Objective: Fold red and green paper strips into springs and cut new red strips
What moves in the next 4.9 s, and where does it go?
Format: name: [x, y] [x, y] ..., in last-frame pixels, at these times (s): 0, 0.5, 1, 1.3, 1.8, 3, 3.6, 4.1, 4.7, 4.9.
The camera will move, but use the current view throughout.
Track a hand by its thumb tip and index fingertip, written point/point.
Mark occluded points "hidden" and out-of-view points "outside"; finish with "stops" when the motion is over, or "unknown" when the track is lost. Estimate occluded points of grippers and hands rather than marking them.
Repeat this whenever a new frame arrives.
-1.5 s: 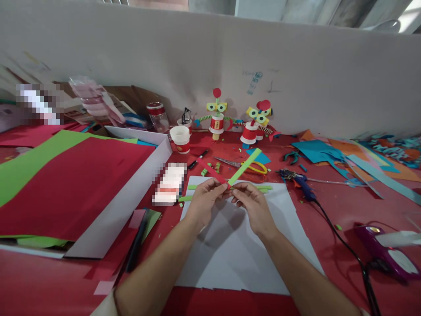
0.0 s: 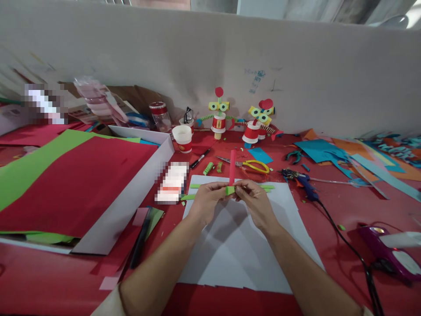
right hand: [235, 186]/[233, 186] [235, 186]/[234, 188] [238, 186]/[237, 186] [244, 184]/[242, 181] [235, 187]/[232, 187] [231, 191]/[229, 198] [233, 191]/[232, 202] [235, 188]/[231, 202] [231, 194]/[233, 189] [233, 193]/[232, 191]

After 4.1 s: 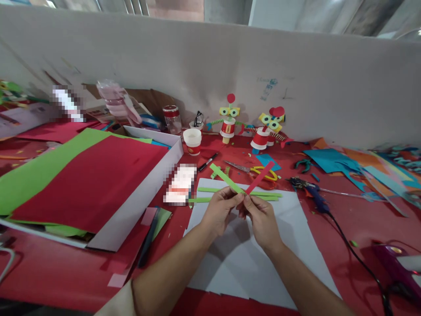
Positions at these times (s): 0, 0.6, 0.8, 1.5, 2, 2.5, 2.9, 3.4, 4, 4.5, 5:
left hand: [247, 194]/[243, 199] [243, 193]/[238, 198] [245, 194]/[240, 198] [248, 197]/[247, 191] [245, 194]/[245, 190] [242, 191]/[241, 191] [250, 202]/[249, 200] [248, 198]/[247, 196] [244, 195]/[241, 194] [246, 198]/[247, 200] [248, 200]/[248, 198]
right hand: [244, 195]/[240, 209] [240, 201]/[241, 196] [242, 199]/[241, 197] [246, 196]/[246, 194] [247, 194]/[245, 191] [244, 197]/[242, 193] [250, 193]/[249, 194] [253, 191]/[252, 191] [247, 197]/[245, 194] [247, 194]/[248, 193] [247, 195]/[252, 192]

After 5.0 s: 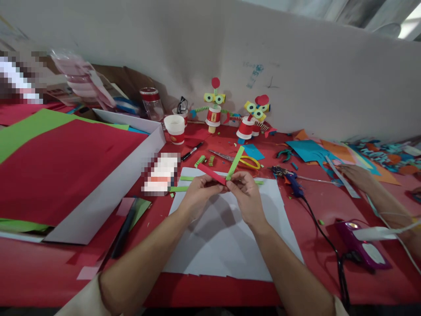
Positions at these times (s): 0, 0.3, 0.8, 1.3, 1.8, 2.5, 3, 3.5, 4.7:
left hand: [228, 186]/[228, 184] [223, 179]/[219, 177] [224, 183]/[219, 180] [227, 184]/[223, 180] [226, 183]/[223, 182] [226, 184]/[222, 178] [227, 183]/[223, 175] [226, 181]/[222, 182] [226, 184]/[223, 178]
right hand: [227, 182]/[233, 179] [230, 180]/[231, 182] [222, 186]/[222, 179] [227, 184]/[225, 181] [225, 184]/[226, 182] [223, 189]/[224, 184] [223, 188]/[224, 185] [225, 184]/[225, 183] [227, 183]/[229, 183]

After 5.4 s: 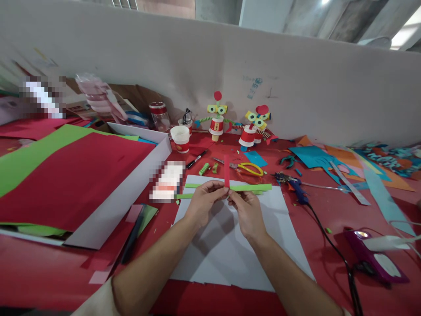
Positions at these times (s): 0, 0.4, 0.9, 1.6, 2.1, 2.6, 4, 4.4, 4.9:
left hand: [230, 189]/[227, 187] [226, 187]/[222, 186] [227, 190]/[224, 189] [225, 193]/[225, 191] [226, 194]/[230, 191] [227, 194]/[232, 192] [230, 190]/[225, 189] [228, 189]/[222, 193] [230, 191]/[228, 197]

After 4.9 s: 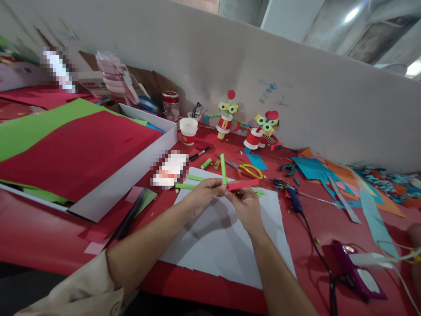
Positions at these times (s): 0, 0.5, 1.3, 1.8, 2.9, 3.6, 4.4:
left hand: [231, 187]/[228, 193] [228, 187]/[225, 189] [228, 188]/[222, 190] [229, 185]/[225, 187] [232, 190]/[232, 183] [231, 186]/[231, 180] [229, 186]/[227, 179]
right hand: [225, 190]/[225, 187] [227, 191]/[225, 189] [225, 192]/[224, 190] [228, 187]/[228, 186] [232, 184]/[234, 187] [232, 184]/[235, 184] [231, 185]/[234, 183]

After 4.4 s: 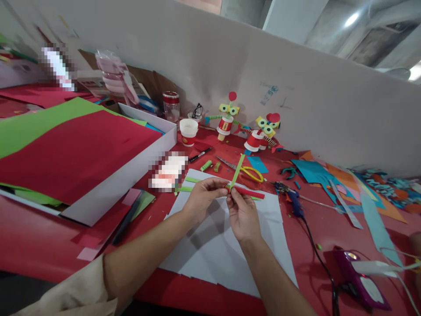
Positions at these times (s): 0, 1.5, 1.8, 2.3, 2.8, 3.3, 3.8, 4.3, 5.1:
left hand: [229, 191]/[227, 183] [226, 183]/[222, 180] [228, 187]/[226, 184] stops
right hand: [232, 189]/[235, 187] [230, 190]/[229, 185] [235, 192]/[231, 185] [233, 189]/[228, 187] [233, 189]/[230, 186] [231, 190]/[228, 187] [227, 191]/[237, 186] [223, 195]/[224, 195] [229, 191]/[226, 187]

